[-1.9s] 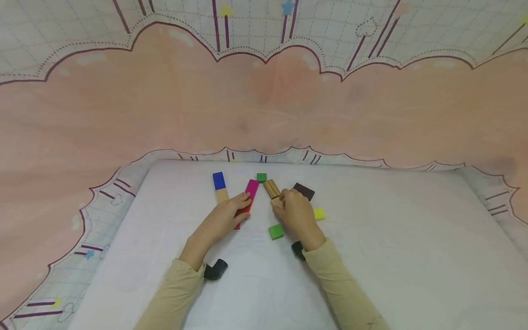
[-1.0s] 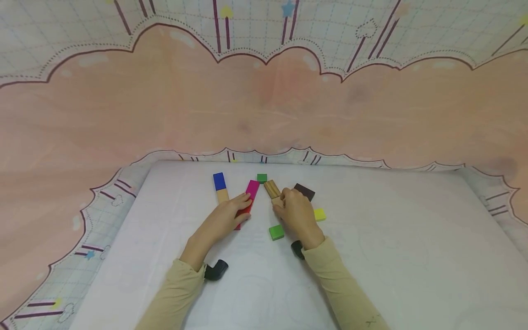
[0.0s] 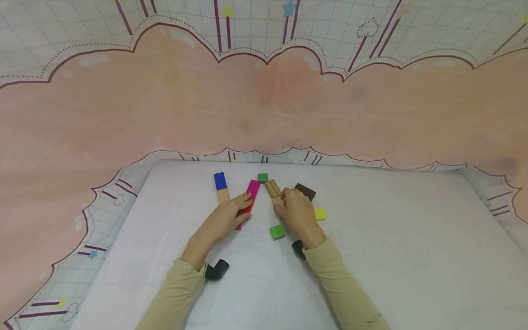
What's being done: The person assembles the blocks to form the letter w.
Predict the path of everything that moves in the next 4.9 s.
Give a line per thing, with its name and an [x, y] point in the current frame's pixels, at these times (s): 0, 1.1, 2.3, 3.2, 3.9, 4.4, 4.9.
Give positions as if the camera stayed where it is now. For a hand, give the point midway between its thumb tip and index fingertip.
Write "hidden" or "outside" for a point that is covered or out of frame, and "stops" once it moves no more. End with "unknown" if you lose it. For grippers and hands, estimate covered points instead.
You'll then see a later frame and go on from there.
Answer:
right hand: [272, 204] [278, 203] [280, 218] [273, 227] [268, 233] stops

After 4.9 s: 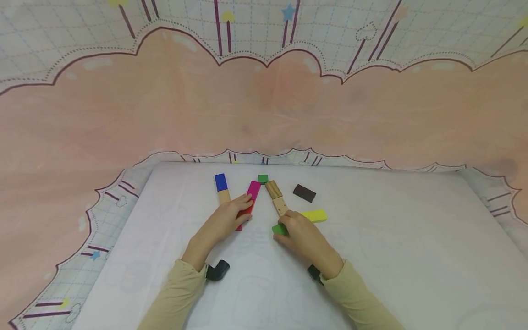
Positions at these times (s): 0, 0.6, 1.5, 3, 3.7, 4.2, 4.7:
light green square block: [279, 230] [283, 228] [290, 224] stops
long yellow block: [312, 216] [312, 216] [322, 213] [323, 213] [323, 213] [323, 213] [313, 214]
right hand: [270, 231] [274, 229] [282, 226] [285, 222] [288, 218] [299, 215] [307, 216]

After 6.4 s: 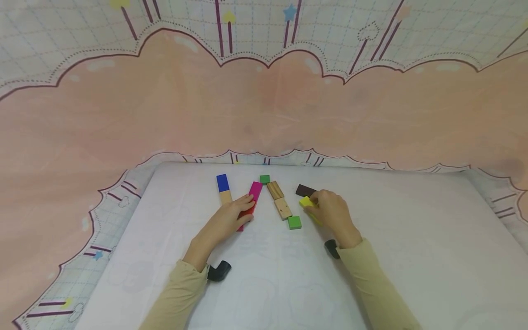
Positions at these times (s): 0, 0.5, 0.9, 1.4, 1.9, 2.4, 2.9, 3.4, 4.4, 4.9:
dark brown block: [306, 192] [307, 188] [307, 186] [307, 185] stops
right hand: [303, 206] [300, 202] [299, 200] [298, 196] [297, 194] [297, 193] [296, 193] [301, 187] [308, 184] [306, 181]

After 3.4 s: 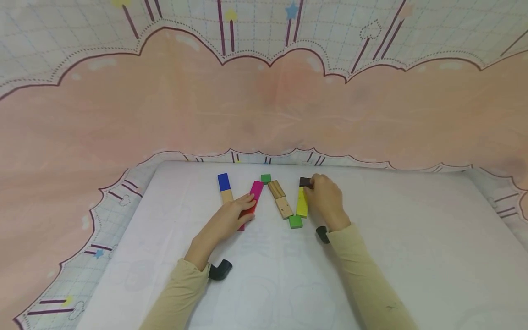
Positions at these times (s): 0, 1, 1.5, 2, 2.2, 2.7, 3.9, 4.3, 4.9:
right hand: [302, 186] [309, 183] [307, 181] [307, 180] [307, 180] [308, 180] [302, 175] stops

